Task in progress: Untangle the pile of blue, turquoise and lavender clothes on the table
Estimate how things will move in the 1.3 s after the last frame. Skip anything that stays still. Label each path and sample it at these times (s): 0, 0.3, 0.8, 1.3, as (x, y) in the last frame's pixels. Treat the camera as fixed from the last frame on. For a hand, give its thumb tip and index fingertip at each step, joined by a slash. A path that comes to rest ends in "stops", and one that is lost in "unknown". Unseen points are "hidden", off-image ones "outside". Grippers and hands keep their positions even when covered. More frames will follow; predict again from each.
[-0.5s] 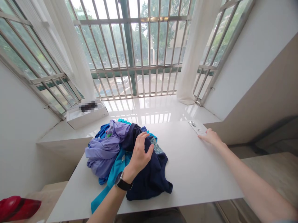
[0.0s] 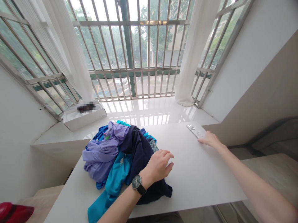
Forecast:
white smartphone: (197, 131) (192, 132) (191, 136) (193, 138)
left hand: (172, 164)/(174, 159) (178, 154)/(178, 148) (186, 141)/(190, 130) (187, 145)/(190, 134)
right hand: (199, 139)/(205, 135) (199, 139)/(200, 131) (199, 142)/(192, 132) (198, 146)/(196, 137)

